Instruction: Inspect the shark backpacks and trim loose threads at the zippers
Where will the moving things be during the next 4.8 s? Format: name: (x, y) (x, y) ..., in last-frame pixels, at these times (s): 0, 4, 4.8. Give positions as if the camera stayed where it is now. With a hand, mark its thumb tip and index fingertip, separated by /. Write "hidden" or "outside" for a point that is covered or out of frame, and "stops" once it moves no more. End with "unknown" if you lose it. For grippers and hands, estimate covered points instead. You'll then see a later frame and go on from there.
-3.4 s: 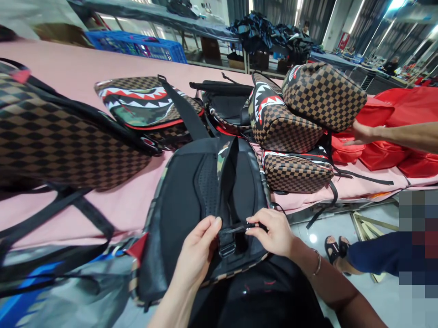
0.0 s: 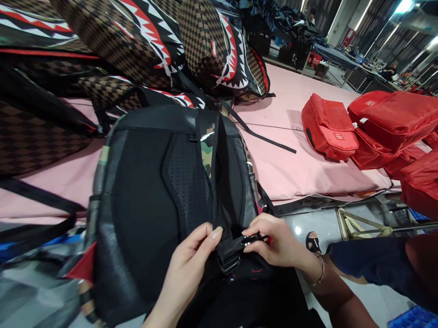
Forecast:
shark backpack with black padded back: (174, 210) (190, 186) (197, 210)
red-handled thread snips: (256, 239) (262, 215) (247, 207)
left hand: (223, 230)/(208, 251) (173, 124)/(172, 117) (221, 206)/(217, 196)
right hand: (244, 249)/(244, 240) (260, 211)/(259, 218) (237, 206)/(236, 205)

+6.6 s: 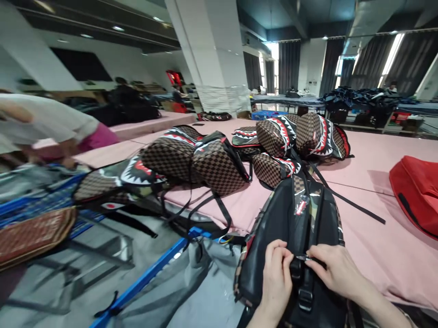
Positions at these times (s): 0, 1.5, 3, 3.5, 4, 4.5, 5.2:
shark backpack with black padded back: (298, 251) (295, 239) (301, 235) (303, 229) (305, 227) (308, 225) (301, 233)
red-handled thread snips: (311, 261) (322, 257) hidden (318, 230) (317, 232) (317, 232) (319, 214)
left hand: (287, 255)/(291, 261) (301, 262)/(292, 248) (287, 244)/(282, 236) (282, 233)/(280, 226) (286, 231)/(283, 224) (293, 231)/(288, 223) (292, 259)/(285, 250)
right hand: (309, 260)/(310, 263) (322, 264)/(321, 257) unknown

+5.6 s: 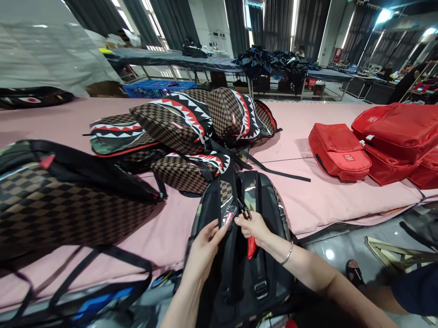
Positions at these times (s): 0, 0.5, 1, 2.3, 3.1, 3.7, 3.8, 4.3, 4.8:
shark backpack with black padded back: (241, 251) (239, 250) (237, 250) (234, 250) (235, 249) (233, 252) (233, 252) (232, 251) (228, 253)
red-handled thread snips: (248, 221) (246, 209) (257, 219) (252, 218) (248, 201) (231, 204) (230, 204) (231, 200) (224, 205)
left hand: (227, 229)/(223, 224) (238, 228)/(232, 225) (234, 228)/(228, 224) (234, 230)/(228, 225) (221, 236)/(218, 221) (212, 242)/(211, 225) (212, 242)/(212, 224) (212, 241)/(213, 223) (212, 242)/(215, 226)
right hand: (235, 220)/(244, 221) (235, 206)/(239, 208) (251, 221)/(255, 219) (245, 219)/(246, 219) (236, 209)/(239, 206) (226, 213)/(228, 209) (225, 213)/(228, 209) (227, 211)/(228, 207) (221, 217)/(223, 213)

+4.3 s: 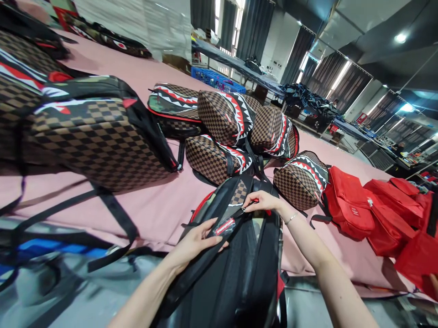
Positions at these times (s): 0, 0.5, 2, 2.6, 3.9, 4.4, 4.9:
red-handled thread snips: (252, 204) (246, 207) (238, 216) (252, 207) (244, 211) (238, 218) (253, 228)
left hand: (224, 237)/(222, 219) (226, 238)/(227, 223) (227, 238)/(229, 221) (220, 225)/(222, 219) (223, 227)/(225, 223) (218, 222)/(224, 226) (226, 233)/(222, 219)
right hand: (246, 213)/(245, 209) (240, 217)/(240, 213) (229, 226)/(231, 223) (249, 209)/(247, 204) (236, 217)/(236, 214) (231, 223)/(230, 221) (250, 211)/(247, 212)

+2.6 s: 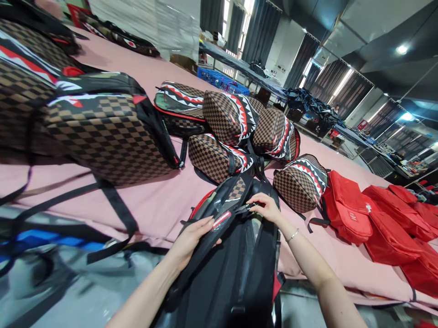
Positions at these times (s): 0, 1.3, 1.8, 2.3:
red-handled thread snips: (252, 207) (243, 210) (237, 217) (252, 227)
left hand: (220, 223)/(221, 218) (222, 225)/(224, 221) (218, 220)/(223, 224) (226, 231)/(221, 217)
right hand: (249, 208)/(247, 204) (236, 216)/(235, 213) (230, 222)/(230, 220) (250, 211)/(246, 212)

